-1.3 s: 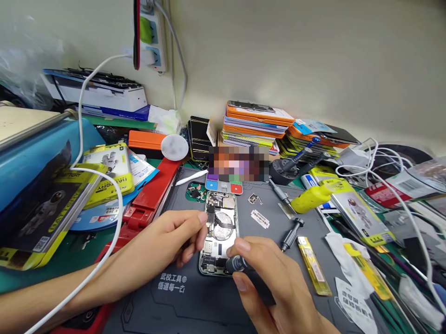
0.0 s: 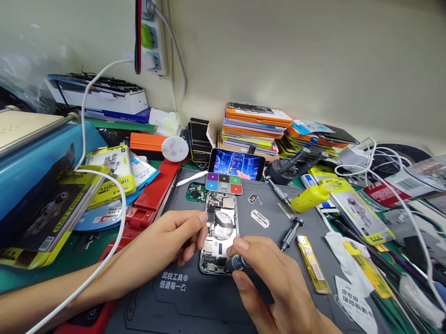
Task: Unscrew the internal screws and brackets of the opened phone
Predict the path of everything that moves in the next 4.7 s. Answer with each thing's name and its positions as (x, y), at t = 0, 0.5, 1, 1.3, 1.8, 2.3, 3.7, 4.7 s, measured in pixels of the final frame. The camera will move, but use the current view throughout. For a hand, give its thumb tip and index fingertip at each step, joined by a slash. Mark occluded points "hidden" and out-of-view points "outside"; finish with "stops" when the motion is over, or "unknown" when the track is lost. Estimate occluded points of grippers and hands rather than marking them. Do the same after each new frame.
gray precision screwdriver: (236, 263) (236, 263) (236, 263) (236, 263) (236, 262) (237, 265) (268, 248) (260, 244)
left hand: (212, 211)/(197, 247) (211, 211)/(198, 247) (212, 210)/(198, 247) (213, 211)/(197, 247) (213, 211)/(199, 249) (222, 246)/(201, 275) (228, 318)/(226, 269) (221, 292)/(215, 281)
right hand: (248, 269)/(235, 247) (247, 269)/(234, 249) (250, 269)/(237, 248) (250, 265)/(235, 245) (250, 266)/(237, 248) (242, 270)/(238, 257) (266, 255)/(285, 221) (262, 254)/(257, 226)

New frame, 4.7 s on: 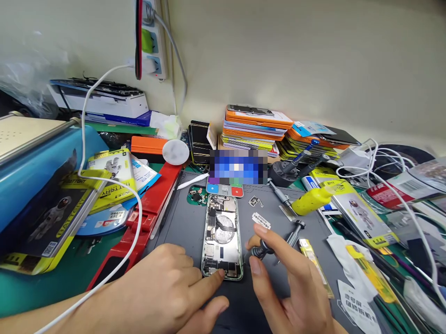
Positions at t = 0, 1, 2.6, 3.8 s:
gray precision screwdriver: (261, 250) (271, 204) (258, 198) (264, 245)
left hand: (223, 298)/(216, 286) (221, 279)/(202, 290) unknown
right hand: (263, 259)/(258, 232) (269, 200)/(259, 182) (256, 206)/(254, 187) (251, 250)/(259, 213)

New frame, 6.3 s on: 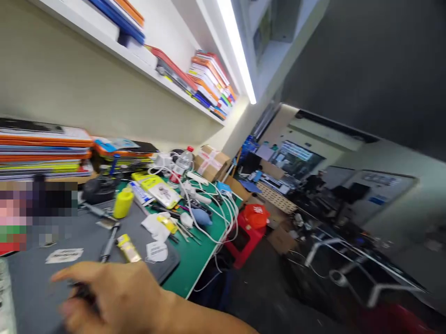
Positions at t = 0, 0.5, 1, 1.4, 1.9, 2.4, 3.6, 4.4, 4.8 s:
gray precision screwdriver: (84, 293) (51, 274) (30, 282) (20, 280) outside outside outside outside outside
right hand: (49, 320)/(49, 279) (41, 282)/(25, 276) (43, 280)/(6, 276) (35, 277)/(25, 246) (16, 305)/outside outside (9, 323)/outside (4, 311)/outside outside

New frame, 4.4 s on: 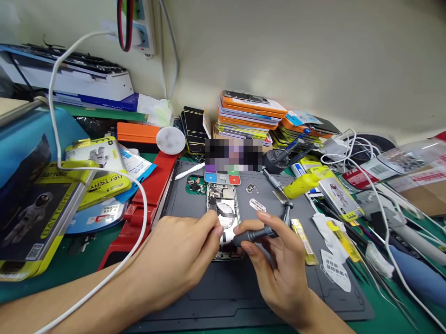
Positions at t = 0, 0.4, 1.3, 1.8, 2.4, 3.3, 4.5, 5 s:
gray precision screwdriver: (251, 237) (237, 240) (260, 236) (265, 235) (263, 235) (263, 239) (266, 236) (268, 235)
left hand: (215, 225)/(206, 240) (217, 228)/(208, 241) (223, 240)/(229, 247) (229, 260)/(232, 263) (230, 270)/(233, 271) (229, 272)/(220, 278) (231, 270)/(226, 274) (233, 239)/(228, 251)
right hand: (251, 243)/(261, 214) (243, 246)/(238, 227) (261, 243)/(275, 212) (267, 240)/(276, 211) (265, 240)/(267, 212) (273, 244)/(272, 216) (281, 241)/(267, 212) (263, 241)/(272, 212)

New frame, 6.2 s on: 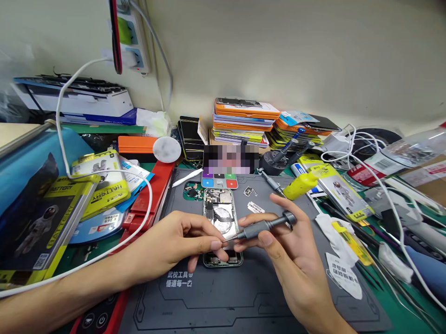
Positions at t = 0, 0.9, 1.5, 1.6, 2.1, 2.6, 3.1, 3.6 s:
gray precision screwdriver: (261, 229) (260, 227) (260, 226) (261, 227) (260, 228) (256, 226) (258, 223) (250, 242)
left hand: (227, 241)/(225, 249) (227, 242)/(224, 252) (227, 243)/(227, 249) (227, 242)/(226, 248) (228, 244)/(224, 249) (229, 248)/(226, 251) (226, 242)/(226, 250) (206, 194)/(210, 212)
right hand: (268, 226)/(272, 198) (268, 227)/(269, 196) (268, 226)/(271, 197) (269, 228)/(273, 199) (268, 229)/(271, 200) (262, 222)/(264, 196) (267, 217)/(264, 191) (249, 244)/(259, 218)

